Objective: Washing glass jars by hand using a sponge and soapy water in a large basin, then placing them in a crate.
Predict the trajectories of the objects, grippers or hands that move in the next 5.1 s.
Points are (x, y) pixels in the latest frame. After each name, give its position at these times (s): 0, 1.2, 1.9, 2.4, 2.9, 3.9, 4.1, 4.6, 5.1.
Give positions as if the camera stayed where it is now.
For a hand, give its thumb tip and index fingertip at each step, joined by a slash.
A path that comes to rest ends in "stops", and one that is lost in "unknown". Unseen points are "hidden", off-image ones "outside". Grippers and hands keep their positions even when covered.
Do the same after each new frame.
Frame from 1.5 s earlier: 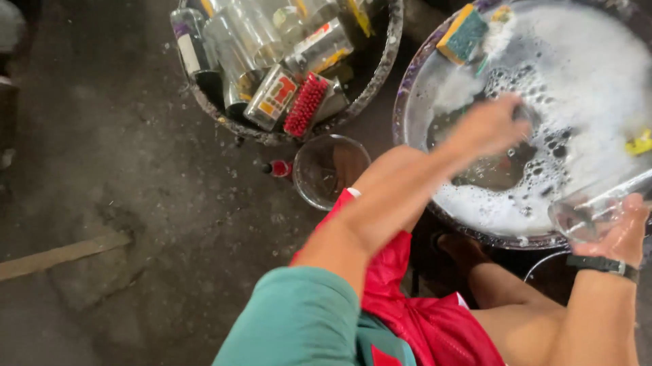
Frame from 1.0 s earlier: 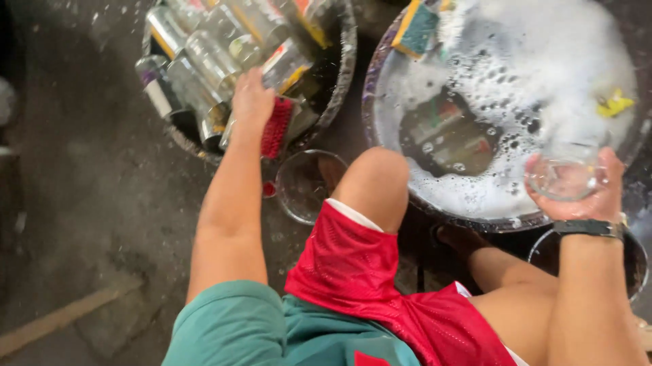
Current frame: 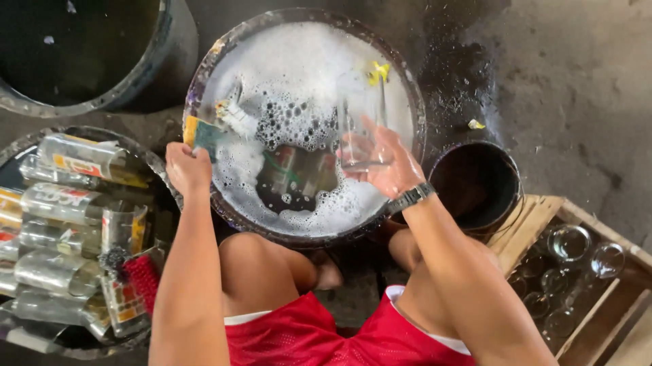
clear glass jar: (364, 127) (370, 115) (374, 129) (380, 126) (378, 126) (396, 117) (391, 127) (380, 120) (383, 136)
yellow and green sponge: (203, 136) (347, 135) (371, 104) (375, 119) (365, 77) (391, 105) (364, 86) (368, 80) (365, 121)
left hand: (198, 154)/(191, 153) (355, 152)/(336, 124) (355, 127)/(343, 99) (355, 143)/(343, 121) (357, 104)/(343, 82) (357, 126)/(375, 132) (365, 120)/(355, 111) (362, 109)/(348, 101) (359, 146)/(352, 131)
right hand: (379, 124)/(356, 119) (377, 100)/(371, 103) (396, 117)/(374, 108) (423, 118)/(392, 104) (403, 115)/(381, 107) (419, 116)/(391, 89) (425, 121)/(380, 87) (423, 115)/(401, 96) (407, 109)/(366, 104)

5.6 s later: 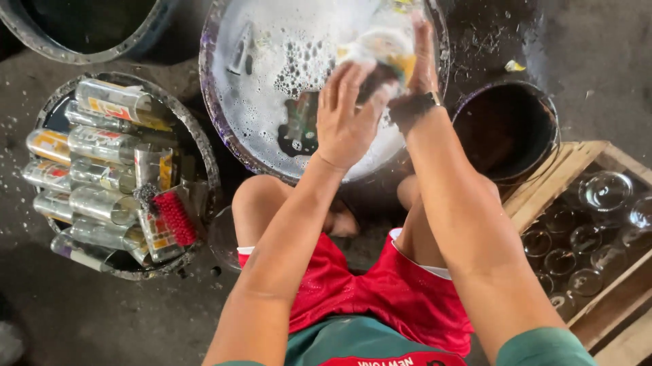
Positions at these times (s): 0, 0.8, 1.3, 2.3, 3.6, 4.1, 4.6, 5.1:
clear glass jar: (385, 49) (365, 37) (376, 54) (383, 102) (376, 87) (379, 57) (394, 57) (392, 53)
yellow and green sponge: (387, 71) (339, 35) (348, 19) (352, 105) (324, 97) (286, 82) (244, 67) (225, 62)
left hand: (380, 85)/(379, 74) (332, 45)/(327, 46) (350, 28)/(352, 23) (352, 103)/(333, 95) (323, 99)/(323, 104) (323, 99)/(320, 79) (241, 78)/(224, 53) (272, 58)/(253, 51)
right hand: (424, 12)/(393, 17) (389, 24)/(395, 3) (383, 32)/(374, 23) (368, 79)/(377, 75) (386, 65)/(372, 83) (390, 33)/(371, 58) (408, 37)/(398, 59) (415, 25)/(395, 36)

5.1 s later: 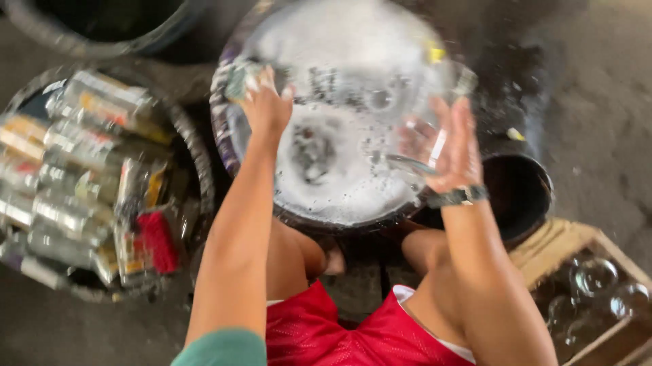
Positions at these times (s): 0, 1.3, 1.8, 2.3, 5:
clear glass jar: (433, 122) (503, 114) (488, 112) (489, 104) (495, 126)
green-handled bottle brush: hidden hidden hidden (332, 85) (457, 121)
left hand: (297, 91)/(277, 79) (305, 140)/(290, 139) (309, 134)/(303, 137) (337, 95)/(340, 100) (404, 157)/(404, 160)
right hand: (465, 104)/(438, 105) (567, 100)/(521, 89) (548, 79)/(503, 80) (549, 89)/(517, 92) (569, 117)/(528, 92)

